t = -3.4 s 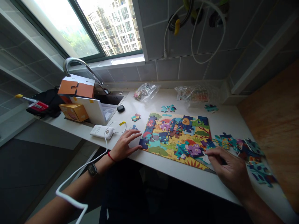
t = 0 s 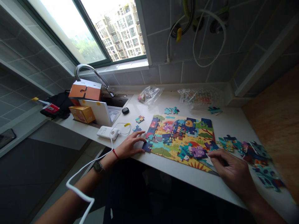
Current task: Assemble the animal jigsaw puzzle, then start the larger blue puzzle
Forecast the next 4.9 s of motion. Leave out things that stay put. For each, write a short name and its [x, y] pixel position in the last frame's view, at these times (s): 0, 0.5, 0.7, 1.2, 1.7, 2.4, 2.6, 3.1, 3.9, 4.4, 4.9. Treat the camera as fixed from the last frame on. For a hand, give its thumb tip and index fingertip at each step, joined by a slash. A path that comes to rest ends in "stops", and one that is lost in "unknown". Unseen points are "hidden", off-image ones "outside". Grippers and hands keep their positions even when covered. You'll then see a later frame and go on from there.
dark blue corner puzzle piece: [147, 147] [147, 145] [147, 145] [147, 147] [146, 146] [146, 142] [147, 142] [148, 143] [147, 150] [145, 143] [154, 115]
left hand: [144, 151]/[146, 143] [144, 149]/[144, 143] [144, 149]/[145, 141] [143, 145]/[144, 141] [143, 150]/[142, 142] [145, 146]/[144, 138] [145, 145]/[145, 138] [145, 151]/[151, 141] [147, 156]/[150, 146] [140, 147]/[147, 138] [150, 118]/[155, 110]

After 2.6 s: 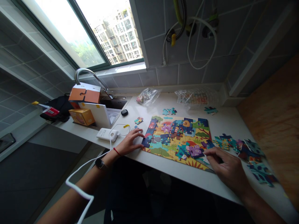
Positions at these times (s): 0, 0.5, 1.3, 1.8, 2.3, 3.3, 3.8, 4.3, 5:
dark blue corner puzzle piece: [146, 142] [146, 144] [146, 150] [144, 143] [152, 116] [156, 119] [156, 118] [157, 117] [158, 116]
left hand: [144, 146]/[144, 139] [144, 151]/[150, 142] [145, 157]/[148, 147] [139, 147]/[145, 139] [148, 119]/[154, 112] [152, 118]/[158, 119] [154, 118]/[158, 116] unknown

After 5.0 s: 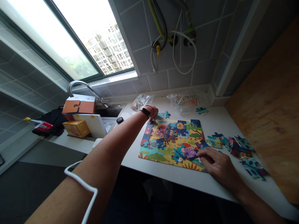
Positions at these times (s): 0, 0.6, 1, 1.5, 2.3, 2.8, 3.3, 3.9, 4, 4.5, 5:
left hand: [149, 123]/[152, 119] [151, 123]/[151, 119] [149, 121]/[152, 116] [153, 123]/[149, 122] [147, 118]/[145, 121] [129, 144]/[132, 144] [130, 145]/[132, 145] [128, 146]/[131, 146] [128, 146]/[131, 146] [131, 147]/[134, 148] [131, 150]/[134, 151]
right hand: [201, 154]/[197, 157] [201, 154]/[197, 157] [201, 154]/[197, 157] [201, 154]/[197, 157] [201, 154]/[197, 157] [205, 153]/[202, 154] [207, 149]/[205, 150] [209, 156]/[207, 151] [211, 161]/[209, 155] [209, 161]/[209, 158] [212, 162]/[209, 158]

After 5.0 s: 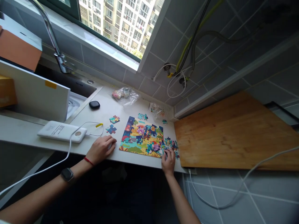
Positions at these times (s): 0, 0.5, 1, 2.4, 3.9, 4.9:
green and orange puzzle piece: [114, 119] [114, 119] [114, 119] [114, 119] [110, 113] [111, 118]
left hand: [115, 143]/[115, 144] [113, 143]/[114, 143] [115, 143]/[114, 143] [114, 142]/[114, 143] [114, 114]/[110, 112] [117, 122]/[111, 117]

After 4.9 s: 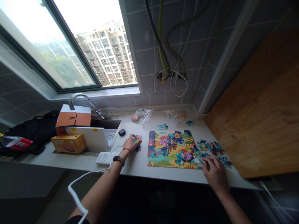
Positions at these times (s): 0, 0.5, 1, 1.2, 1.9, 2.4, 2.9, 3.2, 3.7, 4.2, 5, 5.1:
navy and teal puzzle piece: hidden hidden hidden hidden hidden hidden [221, 160] [222, 165] [208, 159] [212, 163] stops
left hand: [140, 140]/[135, 138] [139, 140]/[135, 137] [137, 152]/[142, 147] [136, 150]/[141, 146] [143, 155]/[146, 151] stops
right hand: [204, 161]/[202, 159] [204, 161]/[202, 159] [204, 161]/[201, 159] [204, 161]/[202, 159] [204, 161]/[201, 159] [214, 159]/[213, 154] [216, 159]/[217, 153] [216, 163]/[214, 156] [208, 162]/[206, 155] [211, 168]/[212, 158] [213, 162]/[218, 153] [214, 157]/[217, 149]

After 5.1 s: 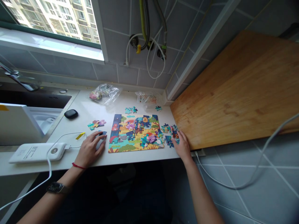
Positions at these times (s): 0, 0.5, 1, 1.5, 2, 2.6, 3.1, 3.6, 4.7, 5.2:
orange and navy puzzle piece: [175, 132] [173, 130] [170, 117] [168, 117] [168, 111] stops
dark red puzzle piece: hidden hidden [173, 130] [173, 130] [173, 130] [171, 125] [175, 117] [169, 119] stops
teal patterned puzzle piece: hidden hidden hidden hidden hidden hidden hidden [172, 129] [175, 123] [128, 142]
right hand: [172, 138]/[175, 131] [171, 129]/[170, 126] [165, 116]/[166, 115] [163, 118]/[164, 116] [165, 109]/[165, 107] [169, 127]/[169, 124] [172, 118]/[171, 114] [170, 132]/[169, 127] [173, 123]/[172, 120] [123, 145]/[123, 141]

